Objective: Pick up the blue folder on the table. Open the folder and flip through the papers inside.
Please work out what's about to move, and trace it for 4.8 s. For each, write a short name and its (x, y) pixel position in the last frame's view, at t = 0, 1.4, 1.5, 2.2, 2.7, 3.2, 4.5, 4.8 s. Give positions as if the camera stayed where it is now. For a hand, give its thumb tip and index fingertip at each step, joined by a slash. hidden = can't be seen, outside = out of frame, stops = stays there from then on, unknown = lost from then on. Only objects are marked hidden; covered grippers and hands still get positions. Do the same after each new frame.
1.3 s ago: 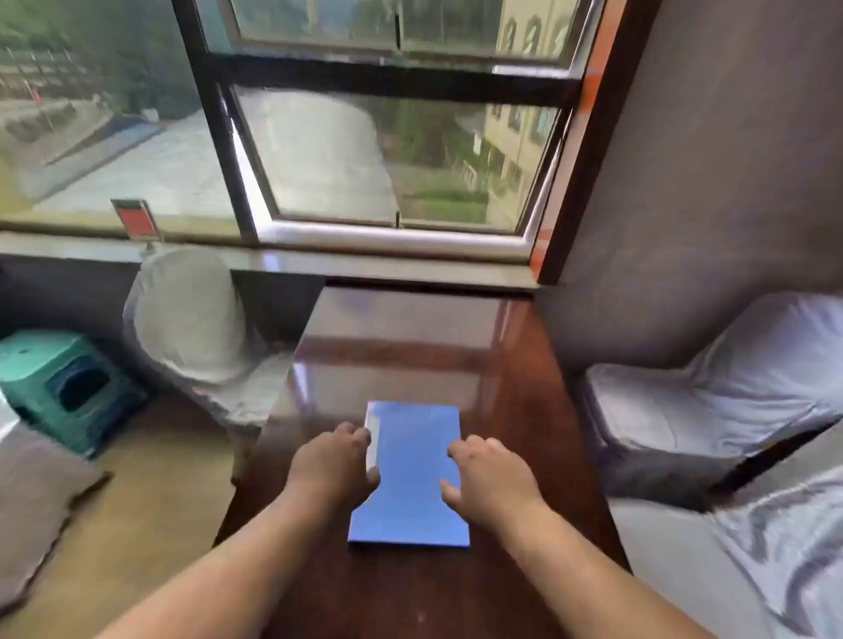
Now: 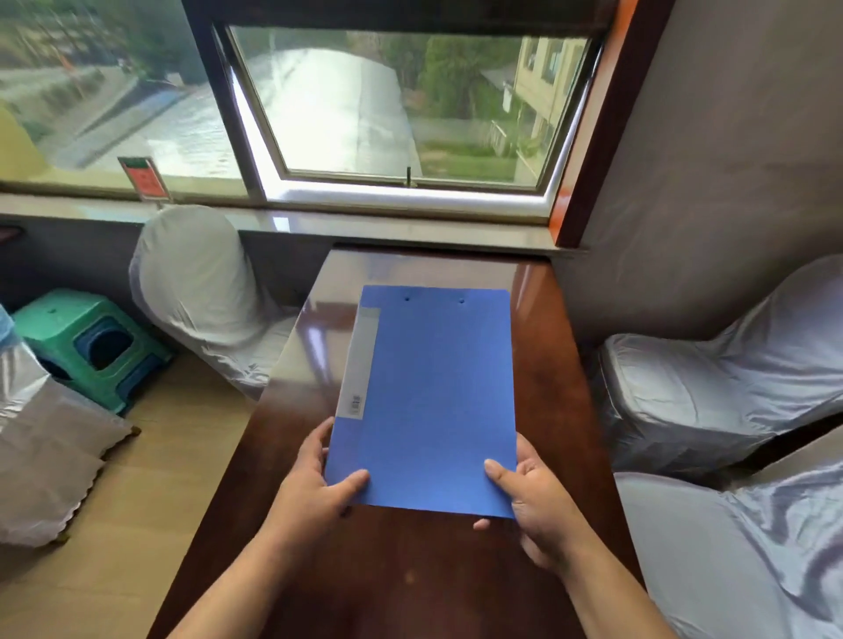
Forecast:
blue folder: (428, 399) (414, 306) (376, 280) (365, 281) (363, 272) (379, 270) (375, 258) (362, 256)
printed menu papers: hidden (458, 307) (479, 306) (473, 291) (477, 266) (405, 260) (402, 256) (389, 254)
left hand: (367, 476)/(345, 426) (302, 341)/(325, 384) (295, 335)/(324, 371) (467, 385)/(438, 342) (418, 317)/(419, 327) (260, 306)/(257, 332) (265, 318)/(270, 337) (436, 358)/(412, 342)
right hand: (487, 463)/(482, 433) (514, 357)/(511, 342) (538, 360)/(527, 347) (531, 348)/(516, 332) (564, 322)/(527, 312) (576, 316)/(546, 303) (578, 307)/(542, 292) (567, 306)/(528, 293)

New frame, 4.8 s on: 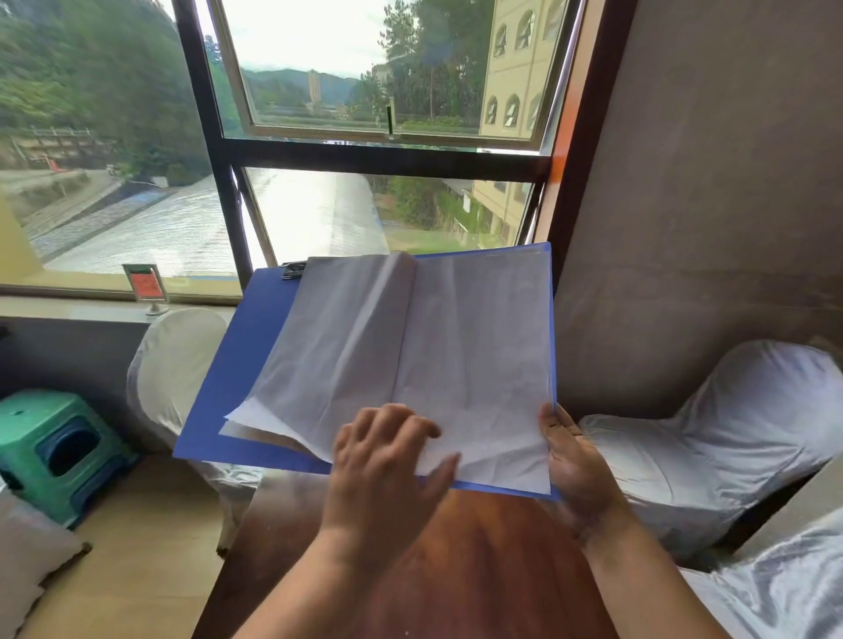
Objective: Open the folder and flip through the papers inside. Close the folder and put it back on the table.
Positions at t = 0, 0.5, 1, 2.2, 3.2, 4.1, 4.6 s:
blue folder: (382, 369) (380, 369) (400, 366) (457, 360) (452, 436) outside outside
left hand: (451, 453)/(430, 440) (446, 426)/(435, 446) (329, 413)/(321, 441) (412, 428)/(365, 372) (390, 496)/(384, 490) outside outside
right hand: (544, 405)/(513, 395) (547, 403)/(517, 396) (569, 400)/(537, 391) (534, 396)/(503, 381) (514, 475)/(503, 464) outside outside

